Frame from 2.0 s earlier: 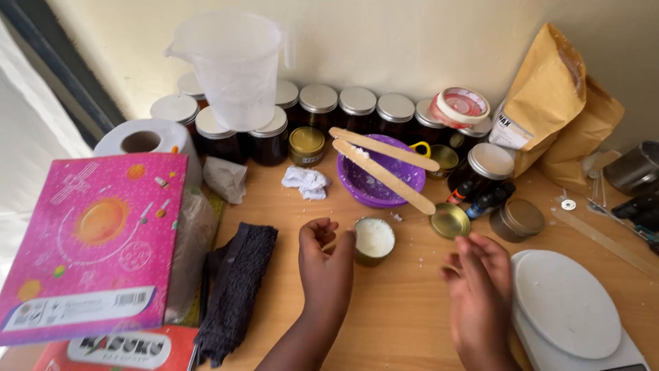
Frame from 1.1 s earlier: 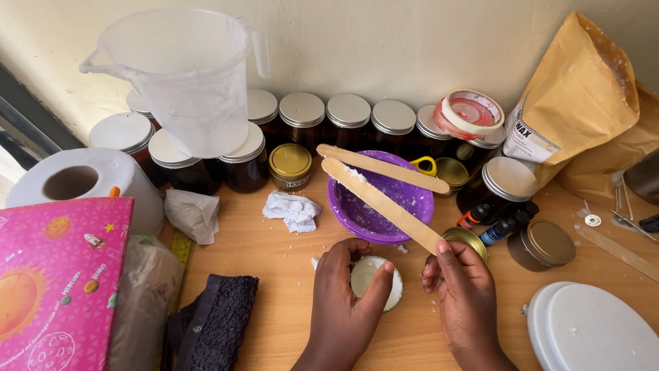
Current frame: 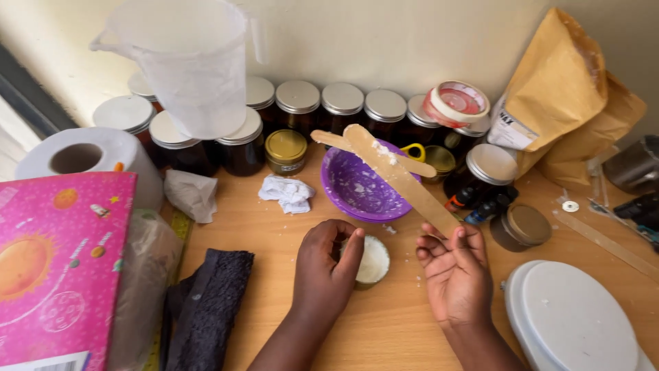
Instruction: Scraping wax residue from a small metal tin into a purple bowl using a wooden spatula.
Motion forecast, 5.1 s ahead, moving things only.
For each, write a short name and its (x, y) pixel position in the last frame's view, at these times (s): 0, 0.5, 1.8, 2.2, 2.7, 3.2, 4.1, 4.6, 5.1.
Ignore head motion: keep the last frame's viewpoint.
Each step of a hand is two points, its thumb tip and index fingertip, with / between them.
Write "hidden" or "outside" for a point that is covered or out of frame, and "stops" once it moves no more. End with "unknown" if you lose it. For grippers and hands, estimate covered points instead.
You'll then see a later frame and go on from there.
wooden spatula: (404, 182) (423, 178) (453, 235) (446, 232) (424, 232) (447, 231) (421, 239) (404, 241) (423, 241)
small metal tin of white wax: (369, 261) (367, 258) (375, 257) (373, 260) (378, 261) (382, 262) (386, 277) (388, 265) (388, 266)
left hand: (357, 231)/(357, 242) (376, 262)/(352, 228) (391, 297)/(382, 228) (396, 297)/(363, 229) (390, 303)/(378, 235) (399, 301)/(380, 230) (394, 317)/(376, 248) (404, 302)/(382, 237) (396, 306)/(386, 241)
right hand: (458, 231)/(456, 230) (454, 224)/(457, 226) (521, 192)/(514, 198) (525, 190)/(506, 183) (515, 190)/(494, 191) (534, 190)/(514, 195) (514, 195)/(496, 203) (501, 203)/(473, 218) (545, 202)/(507, 212)

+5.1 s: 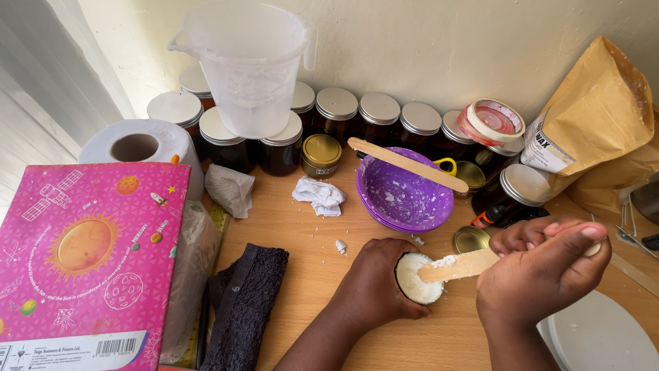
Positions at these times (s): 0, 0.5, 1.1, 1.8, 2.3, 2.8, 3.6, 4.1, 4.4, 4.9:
wooden spatula: (490, 261) (490, 258) (512, 264) (510, 245) (509, 247) (466, 258) (471, 258) (473, 258) (478, 258) (479, 258)
left hand: (427, 319)/(419, 254) (426, 323)/(419, 256) (430, 328)/(417, 252) (432, 336)/(420, 252) (432, 338)/(421, 252) (426, 322)/(422, 254) (426, 319)/(428, 265) stops
right hand: (603, 231)/(555, 237) (599, 227)/(556, 234) (639, 242)/(582, 247) (546, 201)/(556, 208) (552, 185)/(546, 181) (524, 213)/(521, 220) (544, 218)/(533, 232) (545, 221)/(541, 235) stops

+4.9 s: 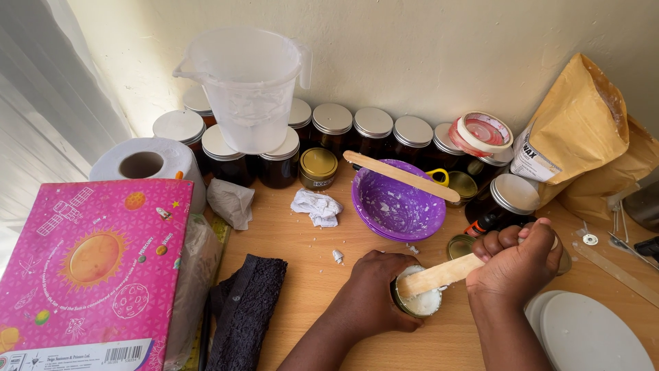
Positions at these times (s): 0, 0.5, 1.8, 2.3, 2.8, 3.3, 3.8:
wooden spatula: (470, 265) (477, 265) (516, 263) (521, 263) (520, 263) (523, 264) (536, 265)
right hand: (530, 230)/(527, 243) (546, 227)/(544, 237) (619, 220)/(600, 242) (622, 218)/(601, 242) (623, 217)/(600, 241) (626, 219)/(604, 244) (640, 222)/(613, 246)

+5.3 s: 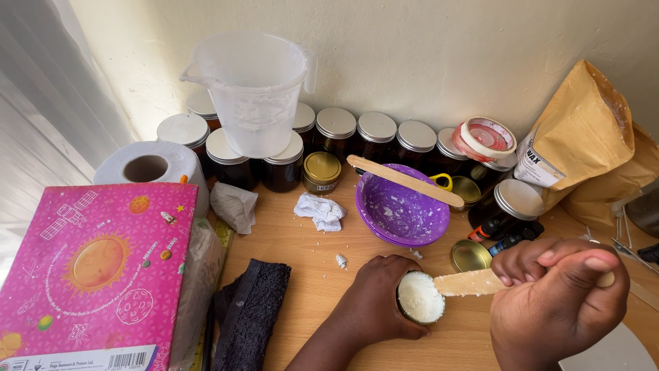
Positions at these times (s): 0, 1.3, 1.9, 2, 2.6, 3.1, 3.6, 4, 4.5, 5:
wooden spatula: (498, 281) (480, 272) (486, 280) (475, 283) (478, 272) (485, 281) (479, 275) (485, 272) (473, 280) (473, 271)
right hand: (609, 254)/(552, 265) (587, 239)/(539, 254) (592, 247)/(538, 259) (563, 249)/(520, 263) (572, 229)/(532, 249) (595, 253)/(541, 264) (583, 238)/(534, 254) (588, 230)/(543, 249) (572, 252)/(525, 262) (561, 229)/(526, 250)

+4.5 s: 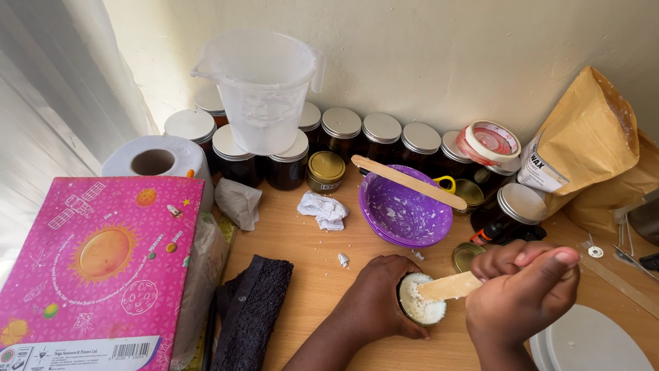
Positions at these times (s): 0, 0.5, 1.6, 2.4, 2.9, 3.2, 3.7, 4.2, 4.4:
wooden spatula: (475, 281) (475, 274) (480, 283) (479, 278) (477, 272) (494, 274) (481, 284) (469, 284) (482, 276)
right hand: (575, 255)/(527, 265) (563, 234)/(528, 254) (583, 276)/(532, 286) (589, 257)/(537, 270) (561, 233)/(529, 255) (606, 238)/(551, 262) (583, 266)/(534, 285) (564, 271)/(519, 282) (586, 248)/(535, 264)

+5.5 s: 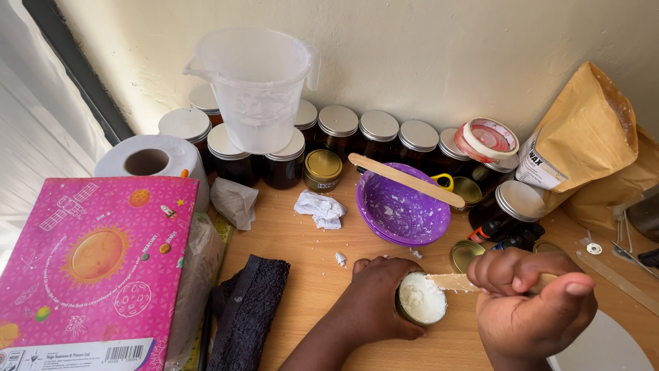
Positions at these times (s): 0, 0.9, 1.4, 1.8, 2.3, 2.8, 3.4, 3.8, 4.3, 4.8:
wooden spatula: (472, 281) (481, 272) (475, 281) (456, 287) (484, 275) (488, 274) (472, 283) (477, 280) (474, 276) (450, 270)
left hand: (421, 339)/(423, 278) (419, 339)/(425, 274) (426, 350)/(423, 275) (421, 340)/(423, 279) (422, 341)/(424, 280) (416, 337)/(430, 275) (420, 340)/(425, 280) (420, 335)/(424, 275) (414, 343)/(429, 290) (416, 345)/(429, 289)
right hand: (587, 282)/(527, 289) (583, 227)/(533, 254) (594, 278)/(534, 286) (552, 289)/(504, 300) (603, 255)/(542, 267) (606, 242)/(545, 263) (585, 295)/(528, 296) (588, 250)/(532, 268) (575, 234)/(524, 256) (533, 219)/(493, 244)

